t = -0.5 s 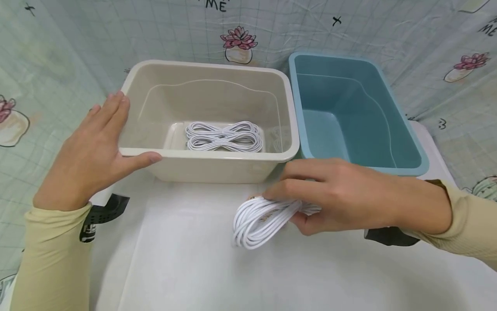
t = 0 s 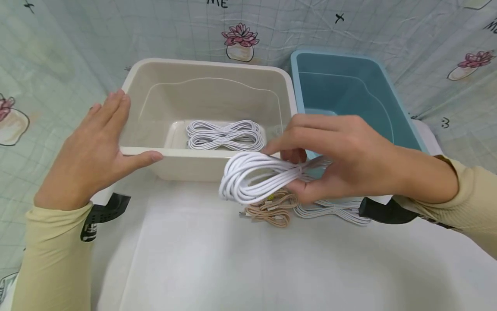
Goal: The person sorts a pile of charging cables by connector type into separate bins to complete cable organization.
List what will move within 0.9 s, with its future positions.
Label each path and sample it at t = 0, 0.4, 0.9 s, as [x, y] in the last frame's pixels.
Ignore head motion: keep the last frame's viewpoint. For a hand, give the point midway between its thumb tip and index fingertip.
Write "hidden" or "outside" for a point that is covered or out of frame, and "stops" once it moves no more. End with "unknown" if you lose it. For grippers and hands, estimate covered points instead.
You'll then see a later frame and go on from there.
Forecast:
coiled white charging cable: [287, 175] [281, 146] hidden
right hand: [278, 168] [275, 135] unknown

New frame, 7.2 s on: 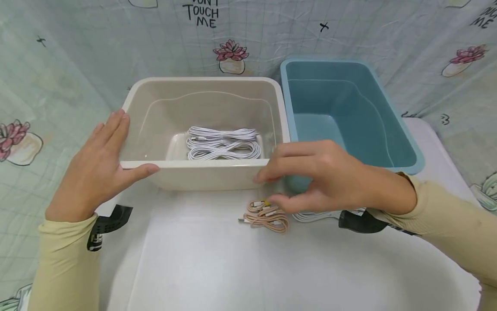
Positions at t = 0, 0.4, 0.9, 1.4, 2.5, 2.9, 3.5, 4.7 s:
coiled white charging cable: [325, 215] [325, 215] [325, 215] [325, 215] [323, 206] [321, 209] [298, 216] [296, 216]
right hand: [263, 192] [275, 206] [286, 226] [297, 222] [315, 210] [312, 211] [292, 219] [289, 219]

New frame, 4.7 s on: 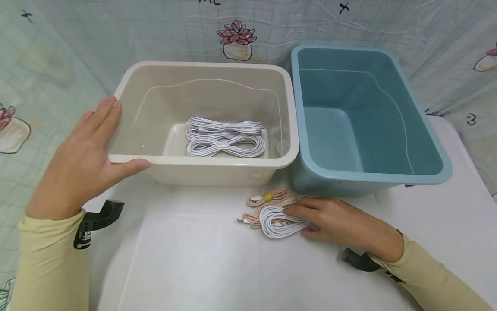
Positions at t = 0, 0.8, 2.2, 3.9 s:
coiled white charging cable: [301, 222] [301, 221] [282, 236] hidden
right hand: [293, 224] [295, 223] [276, 236] unknown

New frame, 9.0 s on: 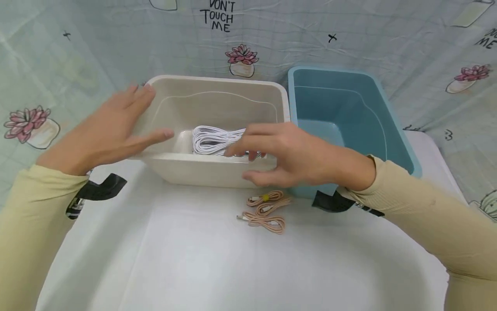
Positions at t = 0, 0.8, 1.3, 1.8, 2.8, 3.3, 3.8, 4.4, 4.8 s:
bundled pink USB cable: [263, 222] [263, 222] [262, 221] [260, 221] [263, 222] [263, 228] [272, 234] [290, 247] [307, 229]
left hand: [163, 110] [300, 97] [314, 114] [312, 119] unknown
right hand: [235, 168] [248, 222] [252, 220] [254, 219] [259, 219] [259, 228] [270, 235] [289, 248] [307, 231]

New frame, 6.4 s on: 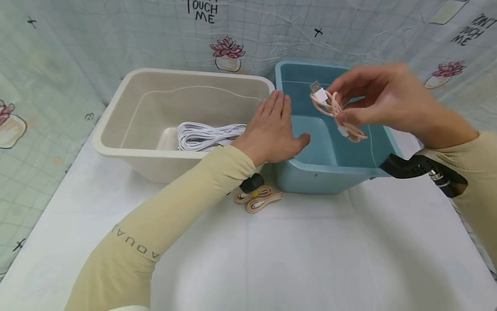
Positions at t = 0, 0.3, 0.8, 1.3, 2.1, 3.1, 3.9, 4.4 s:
bundled pink USB cable: [339, 113] [338, 102] [324, 96] [313, 102] [311, 114] [313, 139] stops
right hand: [333, 106] [333, 94] [321, 91] [309, 100] [310, 103] [316, 98] [307, 111] [294, 150]

